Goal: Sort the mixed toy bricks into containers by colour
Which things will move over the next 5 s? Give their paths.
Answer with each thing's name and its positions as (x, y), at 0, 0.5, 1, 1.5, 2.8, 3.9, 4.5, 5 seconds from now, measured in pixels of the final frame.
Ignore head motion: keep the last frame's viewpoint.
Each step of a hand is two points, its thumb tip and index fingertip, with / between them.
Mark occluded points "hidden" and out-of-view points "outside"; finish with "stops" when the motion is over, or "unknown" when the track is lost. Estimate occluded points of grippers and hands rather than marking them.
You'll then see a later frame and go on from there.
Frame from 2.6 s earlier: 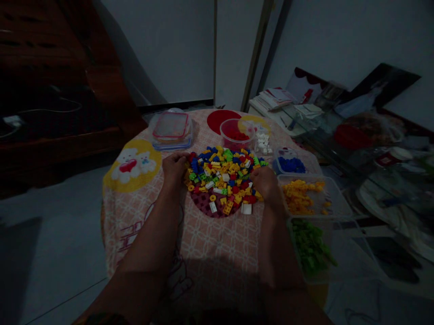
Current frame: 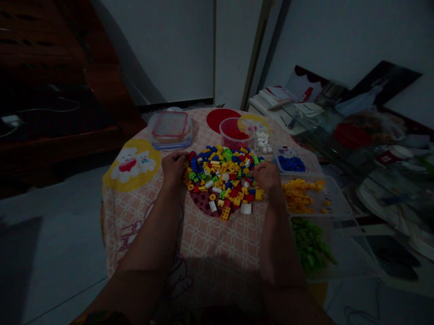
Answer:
left hand: (185, 159)/(188, 155) (185, 158)/(188, 155) (185, 159)/(188, 155) (188, 158)/(192, 153) (192, 157)/(193, 150) (196, 161)/(200, 153) stops
right hand: (251, 172)/(251, 172) (290, 160)/(300, 154) (257, 182)/(253, 181) (254, 193)/(253, 193) (279, 160)/(278, 160) (275, 160)/(273, 157) (320, 162)/(326, 150) unknown

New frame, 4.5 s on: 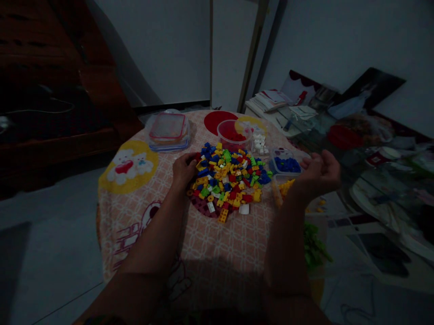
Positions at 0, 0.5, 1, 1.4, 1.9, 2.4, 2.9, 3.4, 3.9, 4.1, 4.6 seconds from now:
small blue brick: hidden hidden hidden (278, 156) (312, 218) (289, 185) hidden hidden hidden hidden hidden
small blue brick: hidden hidden hidden hidden hidden hidden (229, 184) (227, 184) (246, 167) hidden hidden

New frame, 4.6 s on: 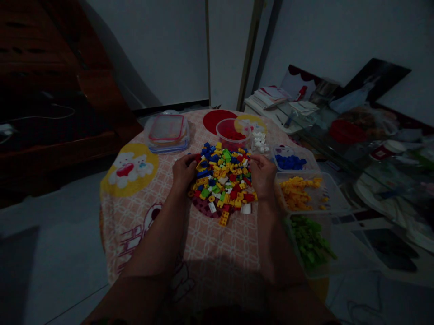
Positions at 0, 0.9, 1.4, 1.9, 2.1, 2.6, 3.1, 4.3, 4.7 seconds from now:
left hand: (195, 163)/(198, 156) (195, 163)/(198, 156) (195, 162)/(198, 156) (198, 159)/(201, 153) (224, 166)/(227, 166) (236, 189)/(240, 188) (236, 172)/(235, 170) (234, 171)/(239, 170) (233, 156)/(234, 156)
right hand: (250, 160)/(246, 157) (217, 181)/(212, 179) (270, 160)/(271, 158) unknown

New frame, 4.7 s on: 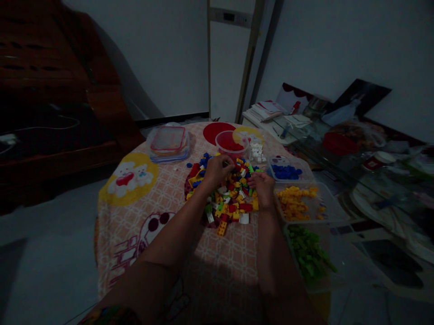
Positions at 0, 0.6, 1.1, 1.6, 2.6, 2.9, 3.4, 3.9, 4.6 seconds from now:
left hand: (231, 166)/(232, 166) (232, 165)/(237, 160) (246, 210)/(248, 207) (243, 184)/(246, 181) (242, 202)/(247, 204) (240, 200)/(247, 204) (244, 207)/(246, 205) (244, 208)/(248, 206) (230, 151)/(232, 139)

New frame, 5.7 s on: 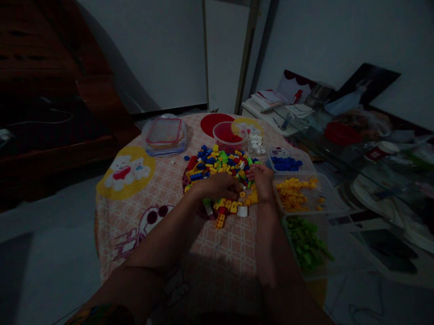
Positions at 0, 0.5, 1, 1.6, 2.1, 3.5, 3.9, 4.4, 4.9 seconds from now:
left hand: (231, 197)/(239, 196) (230, 158)/(233, 156) (231, 151)/(234, 140) (230, 210)/(238, 214) (234, 203)/(239, 204) (241, 174)/(243, 170) (231, 144)/(232, 133) (224, 204)/(230, 209) (223, 211)/(229, 214)

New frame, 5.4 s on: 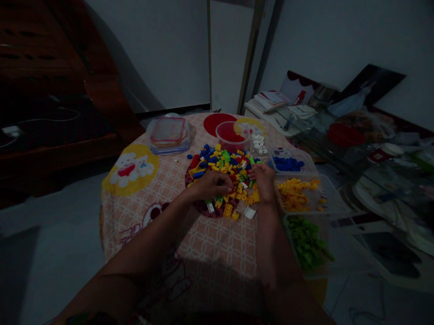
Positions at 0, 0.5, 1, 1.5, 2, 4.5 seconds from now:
left hand: (232, 191)/(229, 191) (230, 138)/(231, 128) (234, 176)/(238, 175) (232, 180)/(234, 179) (233, 175)/(236, 174) (191, 161)/(193, 157)
right hand: (253, 166)/(252, 166) (253, 166)/(252, 166) (253, 166)/(252, 166) (253, 166)/(252, 167) (253, 166)/(252, 167) (208, 203)/(205, 202)

